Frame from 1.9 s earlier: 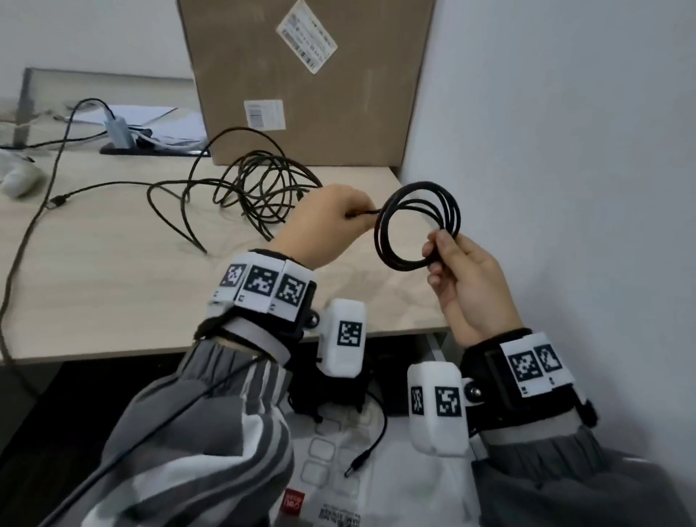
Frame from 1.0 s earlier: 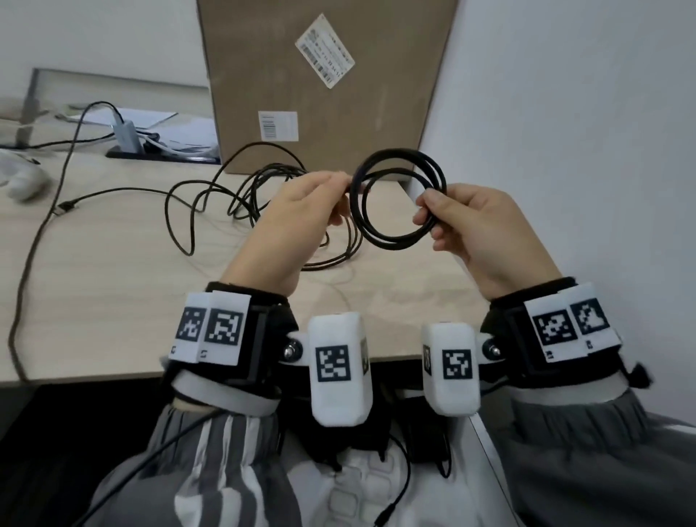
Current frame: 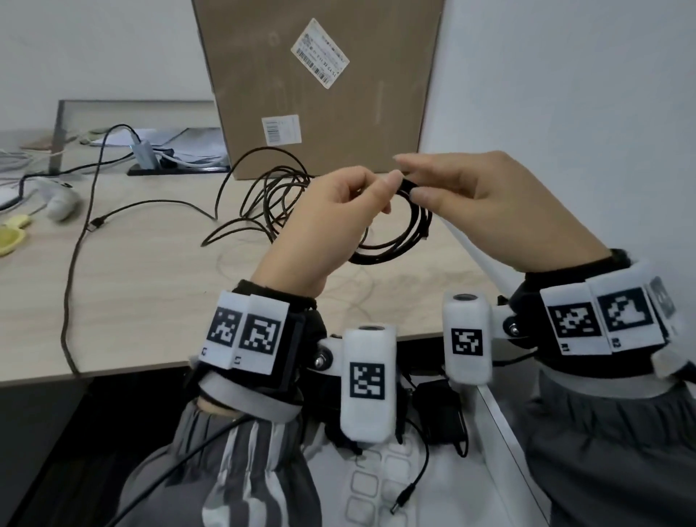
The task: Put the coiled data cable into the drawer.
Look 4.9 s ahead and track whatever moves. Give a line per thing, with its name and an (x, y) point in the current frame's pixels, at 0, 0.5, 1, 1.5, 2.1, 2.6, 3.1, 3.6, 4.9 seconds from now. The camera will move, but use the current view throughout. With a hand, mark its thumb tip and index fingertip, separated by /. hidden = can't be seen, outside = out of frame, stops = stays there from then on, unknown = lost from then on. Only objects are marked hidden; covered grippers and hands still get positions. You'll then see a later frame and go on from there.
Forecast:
black data cable: (391, 223) (428, 165) (453, 136) (454, 125) (392, 147) (398, 218) (395, 209) (504, 148) (471, 162)
left hand: (396, 173)/(386, 213) (406, 192)/(404, 203) (349, 168)/(361, 189) (402, 214)/(403, 172) (352, 164)/(372, 179) (368, 194)/(385, 206) (387, 194)/(379, 193) (319, 216)/(317, 225) (287, 213)/(283, 218)
right hand: (413, 189)/(391, 156) (463, 143)/(450, 147) (487, 130)/(476, 131) (485, 130)/(472, 132) (401, 179)/(389, 184) (414, 195)/(389, 175) (405, 164)/(414, 194) (546, 115)/(533, 147) (517, 115)/(507, 154)

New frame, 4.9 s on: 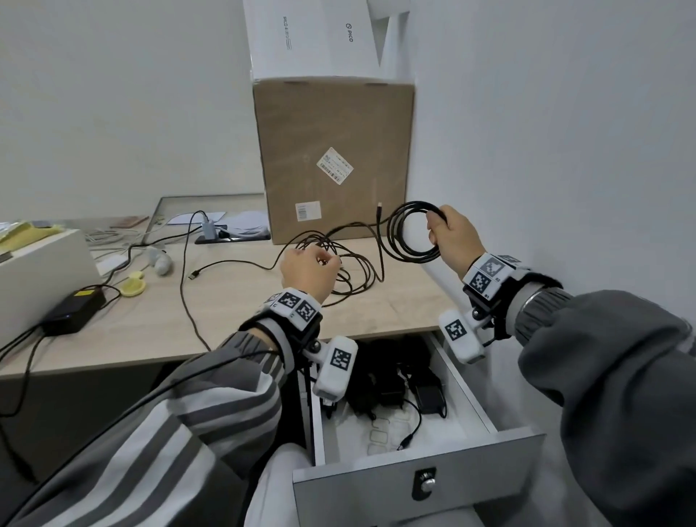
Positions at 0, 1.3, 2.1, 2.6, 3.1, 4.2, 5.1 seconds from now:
black data cable: (415, 231) (462, 255) (375, 258) (363, 267) (365, 276) (286, 212) (295, 219)
left hand: (336, 256)/(332, 259) (150, 285)/(151, 283) (288, 250)/(298, 240) (355, 250)/(354, 253) (349, 252)/(342, 246) (264, 214)/(269, 215) (274, 205)/(276, 206)
right hand: (431, 213)/(429, 228) (490, 248)/(491, 258) (390, 240)/(389, 253) (373, 249)/(368, 259) (365, 254)/(363, 263) (317, 273)/(317, 274) (332, 237)/(332, 236)

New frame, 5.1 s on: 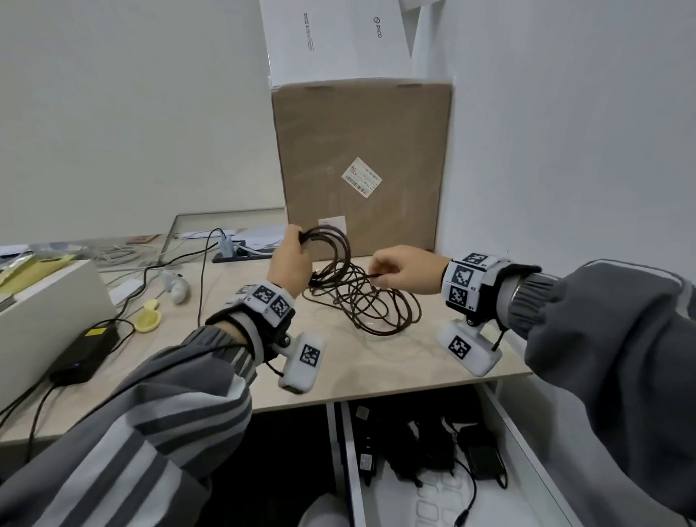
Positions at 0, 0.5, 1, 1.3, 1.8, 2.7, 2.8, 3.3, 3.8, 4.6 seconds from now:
black data cable: (327, 256) (276, 187) (294, 225) (289, 228) (401, 261) (327, 238) (311, 231) (247, 229) (210, 219) (314, 230)
left hand: (301, 240)/(303, 239) (255, 176)/(257, 180) (273, 219)/(270, 219) (265, 220)/(259, 218) (408, 235)/(398, 226) (322, 211)/(328, 205) (300, 211)/(306, 205) (231, 213)/(232, 208) (191, 205)/(189, 203) (297, 207)/(303, 212)
right hand: (372, 280)/(371, 276) (407, 259)/(404, 269) (448, 231)/(456, 233) (474, 241)/(481, 250) (422, 260)/(420, 260) (421, 253)/(438, 243) (402, 265)/(419, 250) (434, 284)/(449, 282) (462, 191)/(470, 204) (339, 266)/(339, 244)

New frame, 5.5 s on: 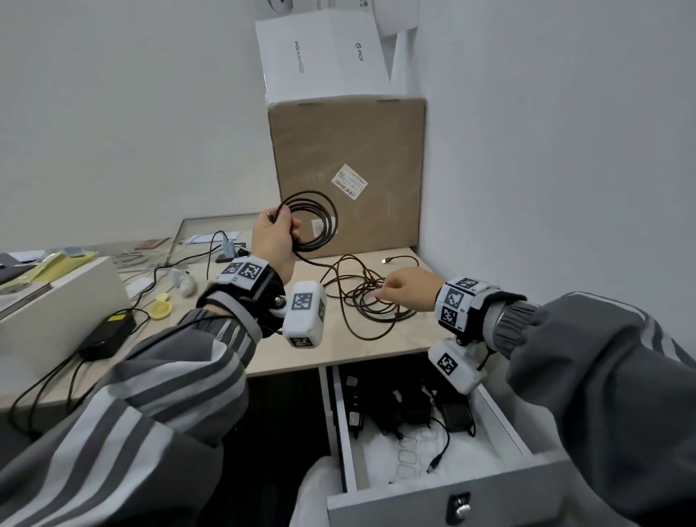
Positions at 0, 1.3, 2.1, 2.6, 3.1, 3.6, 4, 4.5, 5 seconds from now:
black data cable: (309, 222) (372, 291) (366, 253) (370, 293) (379, 318) (389, 274) (390, 262) (369, 275) (388, 309)
left hand: (284, 211)/(288, 210) (376, 259)/(376, 261) (348, 241)/(354, 245) (369, 271)/(373, 280) (386, 298)/(387, 302) (390, 256)/(390, 263) (365, 244)/(375, 252) (351, 236)/(363, 256) (402, 264)/(399, 283)
right hand: (375, 291)/(394, 300) (375, 292)/(386, 296) (387, 277)/(397, 300) (398, 294)/(400, 289) (393, 303)/(412, 315) (403, 263)/(408, 283) (400, 261)/(415, 281) (404, 308)/(411, 310) (399, 291)/(415, 302)

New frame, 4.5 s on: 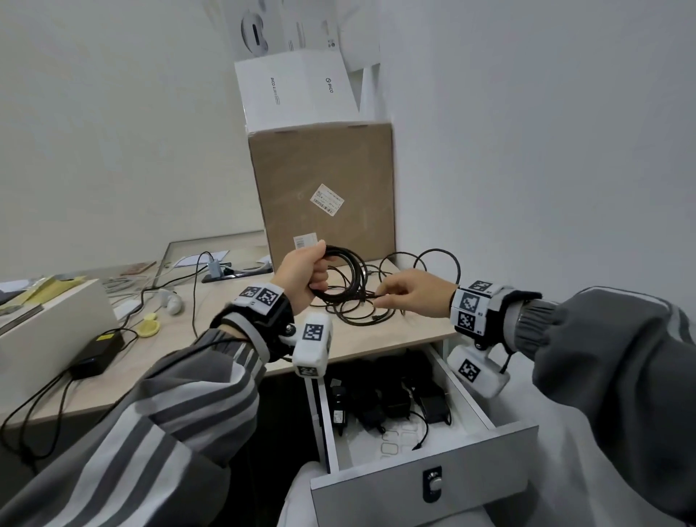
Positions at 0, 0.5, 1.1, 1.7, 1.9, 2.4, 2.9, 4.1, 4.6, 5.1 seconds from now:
black data cable: (339, 275) (357, 303) (369, 261) (344, 264) (355, 294) (365, 274) (363, 261) (356, 305) (366, 277) (347, 268)
left hand: (322, 242)/(334, 258) (368, 263)/(365, 279) (349, 250)/(361, 256) (335, 232)/(344, 248) (364, 259)/(364, 274) (337, 216)/(328, 233) (341, 249)/(350, 253) (362, 288)/(363, 279) (335, 250)/(360, 263) (322, 239)/(339, 255)
right hand: (371, 301)/(378, 304) (366, 287)/(381, 296) (382, 258)/(394, 275) (354, 293)/(360, 270) (358, 282)/(361, 270) (381, 265)/(390, 280) (372, 266)/(379, 282) (363, 294)/(375, 306) (373, 274)/(388, 294) (365, 276)/(382, 282)

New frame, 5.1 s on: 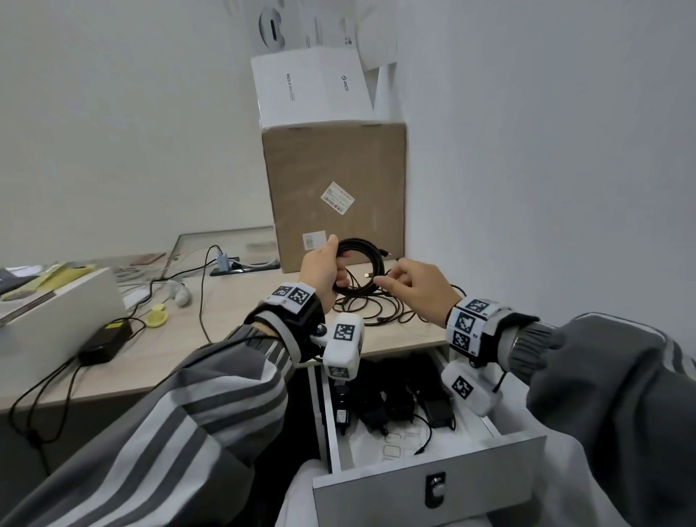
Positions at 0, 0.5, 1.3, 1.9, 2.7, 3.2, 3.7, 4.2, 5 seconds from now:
black data cable: (358, 267) (353, 273) (373, 248) (343, 261) (364, 291) (381, 273) (379, 275) (355, 303) (350, 309)
left hand: (334, 237)/(350, 254) (342, 236)/(349, 257) (358, 243)/(372, 263) (329, 259)/(336, 261) (358, 277)/(362, 278) (351, 242)/(333, 247) (359, 268)/(370, 275) (355, 280)/(355, 292) (355, 285)/(351, 297)
right hand: (375, 277)/(392, 283) (366, 279)/(373, 255) (391, 250)/(396, 261) (362, 288)/(369, 283) (379, 276)/(383, 272) (391, 263)/(396, 276) (382, 275)/(377, 283) (391, 305)/(403, 314) (381, 301)/(395, 307)

